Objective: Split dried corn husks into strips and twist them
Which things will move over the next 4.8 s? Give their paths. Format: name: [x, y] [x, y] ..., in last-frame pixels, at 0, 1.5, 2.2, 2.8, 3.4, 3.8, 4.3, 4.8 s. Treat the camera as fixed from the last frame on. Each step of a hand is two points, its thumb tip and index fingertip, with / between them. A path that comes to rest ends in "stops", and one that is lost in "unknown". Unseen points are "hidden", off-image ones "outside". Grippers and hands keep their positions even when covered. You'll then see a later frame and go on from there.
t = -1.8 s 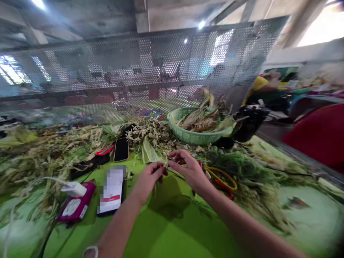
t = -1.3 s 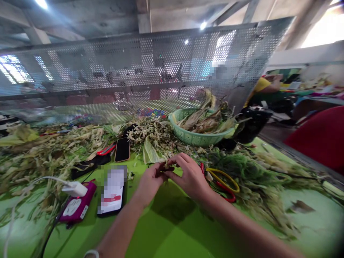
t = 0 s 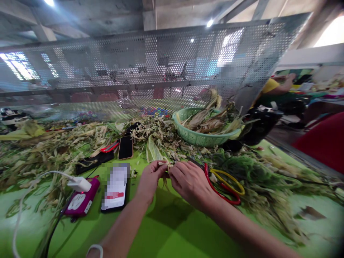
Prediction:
small twisted corn husk strip: [166, 168] [170, 170] [171, 168] [170, 172] [171, 171] [173, 172] [171, 170] [170, 168]
left hand: [170, 163]/[169, 165] [173, 169]/[173, 171] [174, 172]/[173, 172] [178, 180]/[178, 178] [173, 169]/[174, 168] [174, 171]/[174, 171] [172, 168]/[172, 168] [172, 169]/[171, 167]
right hand: [172, 173]/[173, 177] [173, 164]/[173, 166] [177, 162]/[176, 158] [172, 168]/[174, 172] [174, 162]/[176, 164] [176, 160]/[180, 164] [173, 165]/[176, 169] [175, 163]/[176, 163]

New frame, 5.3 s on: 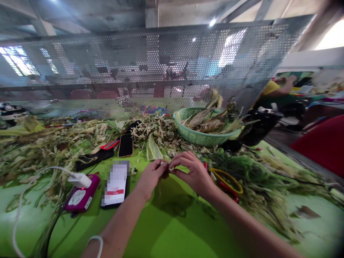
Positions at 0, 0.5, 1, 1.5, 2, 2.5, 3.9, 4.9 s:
left hand: [170, 163]/[170, 167] [171, 165]/[171, 164] [172, 168]/[172, 168] [171, 169]/[172, 168] [170, 170]/[171, 170] [170, 171]/[171, 171] [170, 170]/[171, 169] [173, 167]/[173, 168]
right hand: [171, 168]/[171, 168] [174, 163]/[174, 163] [174, 165]/[174, 163] [177, 163]/[175, 165] [177, 165]/[177, 167] [175, 167]/[177, 168] [176, 166]/[176, 167] [176, 163]/[176, 164]

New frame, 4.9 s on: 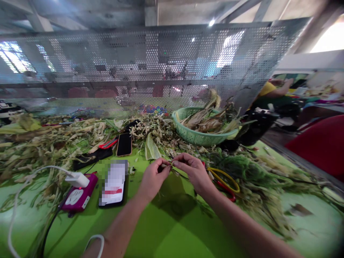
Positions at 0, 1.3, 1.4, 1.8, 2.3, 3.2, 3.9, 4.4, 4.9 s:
small twisted corn husk strip: [171, 165] [166, 165] [167, 164] [171, 164] [170, 164] [170, 164] [166, 171] [169, 165] [170, 164]
left hand: [172, 167]/[172, 167] [166, 161]/[166, 164] [167, 162]/[167, 164] [173, 166]/[171, 165] [172, 166]/[169, 165] [173, 167]/[171, 164] [169, 163]/[166, 163] [170, 165]/[167, 162] [169, 171]/[171, 164]
right hand: [175, 162]/[174, 163] [170, 168]/[168, 167] [171, 165]/[170, 165] [173, 163]/[174, 162] [171, 163]/[173, 166] [175, 159]/[177, 160] [169, 167]/[172, 170] [168, 166]/[170, 163] [170, 167]/[171, 162]

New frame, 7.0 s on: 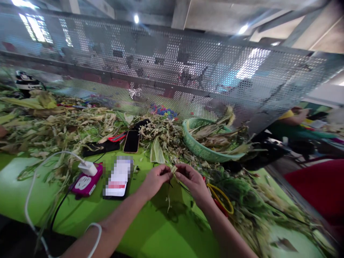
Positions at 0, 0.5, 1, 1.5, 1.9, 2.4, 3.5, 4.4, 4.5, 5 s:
small twisted corn husk strip: [173, 171] [173, 176] [173, 176] [176, 174] [177, 173] [180, 180] [182, 166] [178, 169] stops
left hand: [175, 173]/[174, 175] [172, 178]/[174, 178] [173, 180]/[174, 180] [176, 178]/[175, 177] [176, 179]/[174, 178] [178, 188]/[178, 183] [184, 167]/[177, 165] [179, 166]/[174, 164] [178, 165]/[173, 163] [180, 168]/[175, 167]
right hand: [175, 173]/[174, 169] [175, 173]/[177, 173] [175, 175]/[175, 167] [182, 168]/[183, 171] [186, 166]/[187, 169] [195, 163]/[196, 166] [181, 172]/[181, 168] [177, 174]/[179, 177] [176, 175]/[178, 178] [179, 172]/[178, 171]

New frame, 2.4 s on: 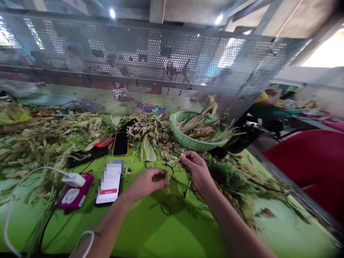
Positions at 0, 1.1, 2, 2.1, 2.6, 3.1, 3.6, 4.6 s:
small twisted corn husk strip: [170, 174] [170, 160] [167, 164] [167, 164] [169, 163] [168, 163] [177, 157] [165, 160]
left hand: [168, 183]/[169, 178] [171, 161]/[166, 161] [167, 161]/[163, 160] [166, 160]/[161, 160] [168, 163]/[164, 162] [167, 162]/[165, 162] [174, 192]/[176, 191] [167, 168]/[167, 169]
right hand: [182, 156]/[184, 158] [170, 167]/[170, 163] [166, 169]/[169, 171] [166, 171]/[168, 173] [168, 167]/[167, 166] [168, 167]/[167, 167] [178, 157]/[178, 159] [166, 160]/[163, 159]

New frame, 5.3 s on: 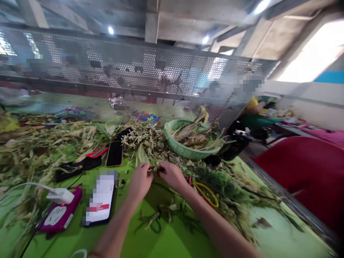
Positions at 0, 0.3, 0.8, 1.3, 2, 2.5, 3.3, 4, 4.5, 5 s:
small twisted corn husk strip: [154, 169] [154, 170] [154, 168] [145, 166] hidden hidden hidden hidden hidden hidden
broad pale green corn husk: [142, 156] [142, 156] [142, 156] [142, 156] [147, 159] [147, 161] [151, 158] [144, 154] stops
long dried brown corn husk: [188, 130] [188, 130] [188, 130] [188, 130] [188, 130] [188, 130] [188, 130] [188, 130] [188, 126] [197, 118]
left hand: [151, 172]/[154, 169] [150, 172]/[154, 169] [148, 169]/[152, 166] [140, 162]/[138, 157] [143, 162]/[140, 157] [144, 162]/[140, 158] [148, 163]/[146, 160] [148, 163]/[145, 158] [149, 163]/[147, 158] [146, 162]/[145, 158]
right hand: [160, 172]/[158, 172] [159, 174]/[157, 172] [160, 172]/[158, 172] [151, 170]/[148, 168] [159, 166]/[157, 165] [158, 172]/[152, 168] [159, 165]/[157, 164] [177, 129]/[175, 129] [185, 125]/[184, 126] [205, 110]/[203, 111]

